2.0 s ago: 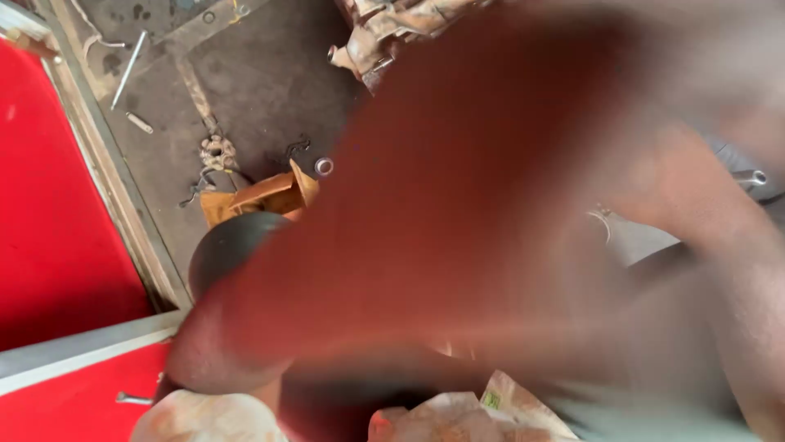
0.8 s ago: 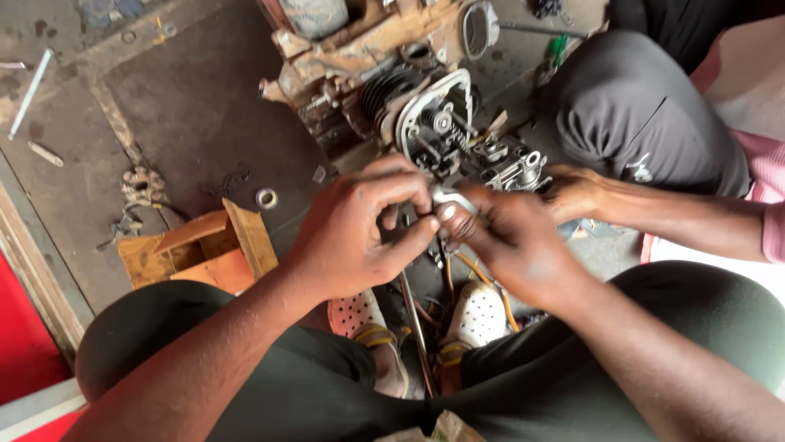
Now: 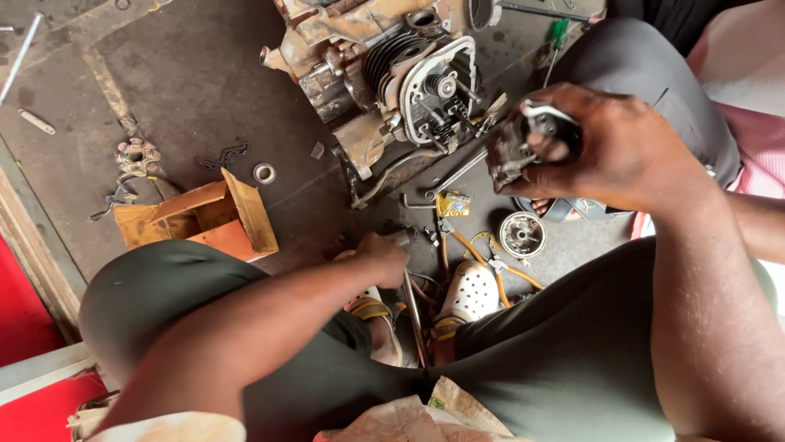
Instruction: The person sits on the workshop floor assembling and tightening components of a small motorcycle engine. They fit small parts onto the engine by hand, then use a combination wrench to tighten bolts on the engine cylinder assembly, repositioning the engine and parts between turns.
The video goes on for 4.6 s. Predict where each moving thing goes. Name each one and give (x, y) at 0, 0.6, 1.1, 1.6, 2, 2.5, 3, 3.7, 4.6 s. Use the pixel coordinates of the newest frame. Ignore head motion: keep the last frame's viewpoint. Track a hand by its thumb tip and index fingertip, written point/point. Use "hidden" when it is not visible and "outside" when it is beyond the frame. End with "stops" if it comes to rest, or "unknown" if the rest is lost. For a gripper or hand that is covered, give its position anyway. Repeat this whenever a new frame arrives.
silver ring wrench: (562, 115) (591, 66) (614, 94) (603, 120) (595, 120) (597, 125) (595, 122) (548, 128) (555, 115)
metal rocker arm assembly: (521, 145) (560, 82) (469, 119) stops
left hand: (393, 274)/(391, 267) (420, 272)/(417, 267) (434, 327)/(422, 295) (410, 358)/(411, 310) (411, 356)/(407, 310) (412, 355)/(403, 313) (412, 354)/(404, 313) (413, 352)/(408, 311) (409, 333)/(404, 316)
right hand: (521, 191)/(530, 100) (570, 100)/(553, 84) (553, 129)/(566, 94) (550, 128)/(559, 106) (542, 128)/(554, 103) (543, 127)/(554, 104) (541, 127)/(554, 102) (503, 137)/(508, 117) (508, 116)/(518, 107)

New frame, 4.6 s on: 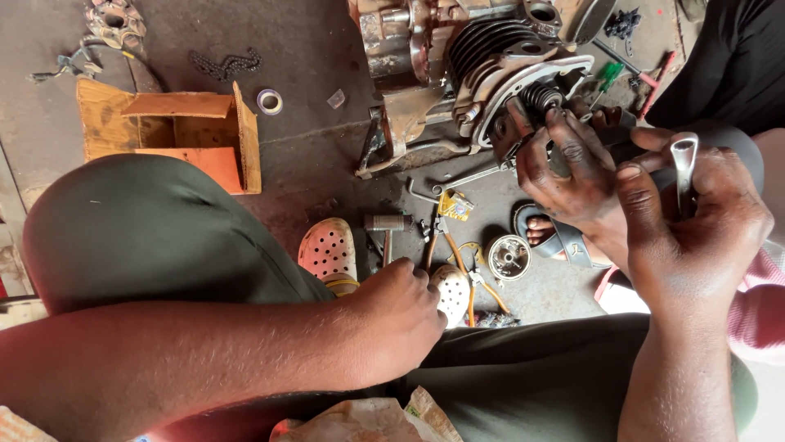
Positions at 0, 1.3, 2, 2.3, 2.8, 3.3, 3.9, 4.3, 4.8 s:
silver ring wrench: (684, 190) (611, 109) (611, 111) (621, 114) (615, 116) (648, 140) (454, 223) (483, 169) (492, 135)
left hand: (406, 343)/(402, 322) (390, 342)/(393, 325) (382, 343)/(391, 323) (378, 346)/(392, 320) (382, 343)/(390, 319) (412, 305)/(396, 286) (479, 211)/(439, 208) (468, 201)/(437, 226) (469, 130)/(453, 135)
right hand: (626, 167)/(644, 164) (606, 119)/(581, 100) (581, 122)/(583, 107) (590, 129)/(585, 112) (594, 131)/(583, 112) (622, 168)/(612, 163) (562, 141)/(531, 147) (562, 139)/(504, 130) (552, 124)/(498, 116)

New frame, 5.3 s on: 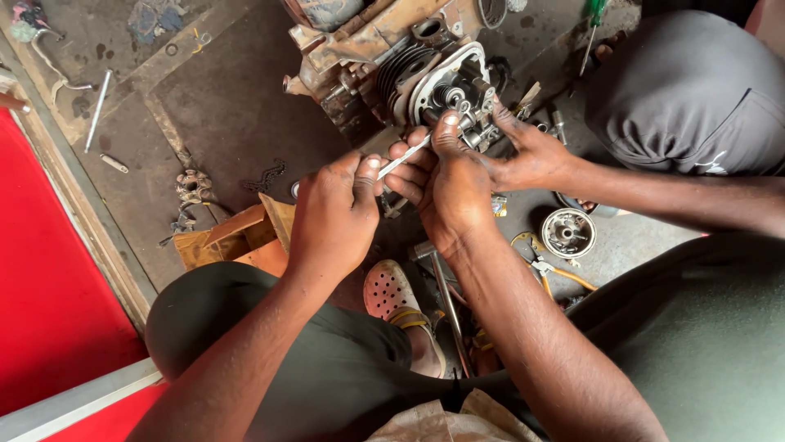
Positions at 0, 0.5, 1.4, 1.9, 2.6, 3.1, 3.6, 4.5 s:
silver ring wrench: (399, 161) (401, 160) (473, 163) (489, 150) (406, 158) (458, 149) (466, 152) (406, 177)
left hand: (374, 157)/(376, 178) (382, 164)/(373, 192) (447, 197)/(474, 225) (450, 218)/(455, 198) (378, 179)/(379, 164) (429, 202)/(446, 185) (460, 199)/(470, 191) (378, 205)/(369, 200)
right hand: (456, 115)/(413, 141) (454, 115)/(410, 141) (462, 162)/(470, 182) (486, 158)/(462, 179) (458, 128)/(428, 139) (456, 155)/(438, 144) (459, 169)/(460, 184) (448, 141)/(419, 151)

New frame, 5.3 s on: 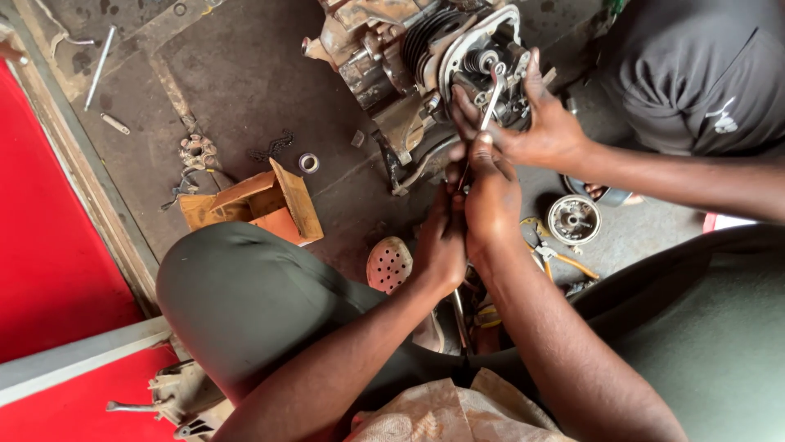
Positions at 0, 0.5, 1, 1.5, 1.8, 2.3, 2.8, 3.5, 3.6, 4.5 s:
silver ring wrench: (482, 129) (477, 152) (470, 180) (461, 218) (469, 210) (454, 212) (461, 212) (450, 217) (449, 224) hidden
left hand: (458, 193)/(460, 179) (424, 168)/(436, 177) (367, 159)/(376, 168) (451, 189)/(464, 185) (456, 202)/(462, 186) (428, 187)/(443, 167) (433, 188)/(440, 178) (434, 188)/(443, 183) (435, 187)/(442, 184) (472, 209)/(464, 203)
right hand: (537, 48)/(482, 64) (552, 97)/(529, 118) (623, 172)/(603, 198) (478, 230)/(470, 250) (477, 225)/(469, 245) (479, 223)/(469, 245) (483, 224)/(473, 246) (465, 229)/(458, 251) (463, 227)/(459, 234) (515, 74)/(521, 69)

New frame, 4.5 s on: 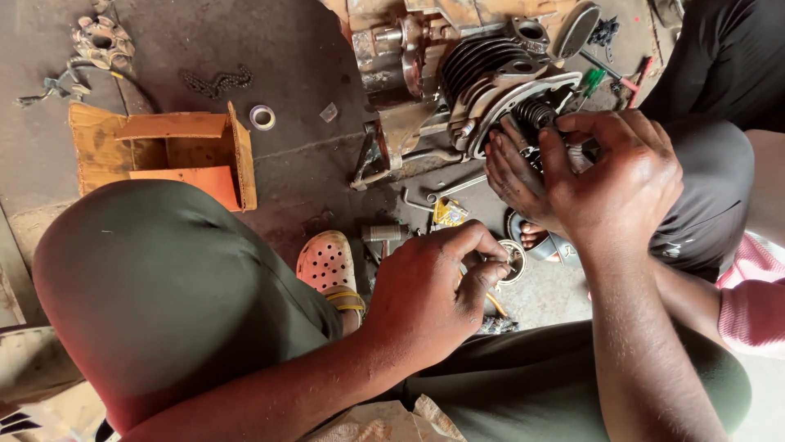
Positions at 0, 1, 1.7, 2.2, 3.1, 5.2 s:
silver ring wrench: hidden hidden (477, 306) (484, 304) (534, 127) (523, 76)
left hand: (501, 267)/(494, 258) (502, 263)/(496, 256) (499, 244)/(496, 241) (504, 240)/(496, 236) (534, 127)/(551, 112) unknown
right hand: (559, 139)/(567, 136) (588, 155)/(594, 160) (472, 297)/(473, 288) (478, 283)/(470, 259) (560, 134)/(528, 139) (573, 158)/(584, 151)

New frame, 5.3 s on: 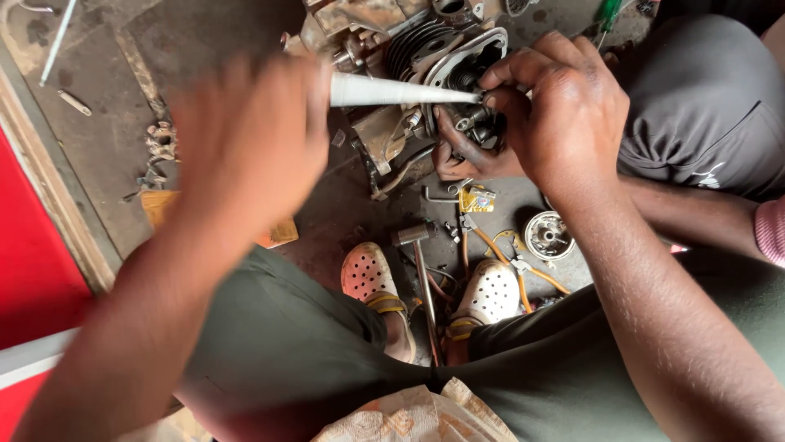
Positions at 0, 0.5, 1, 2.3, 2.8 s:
silver ring wrench: (392, 92) (505, 160) (485, 174) (437, 201) (444, 197)
left hand: (327, 115)/(324, 112) (483, 220)/(473, 207) (493, 204)/(504, 204) (467, 237)/(480, 242) (469, 238)/(482, 243)
right hand: (499, 102)/(497, 91) (506, 90)/(498, 75) (500, 85)/(498, 67) (485, 94)/(495, 94) (498, 97)/(497, 89)

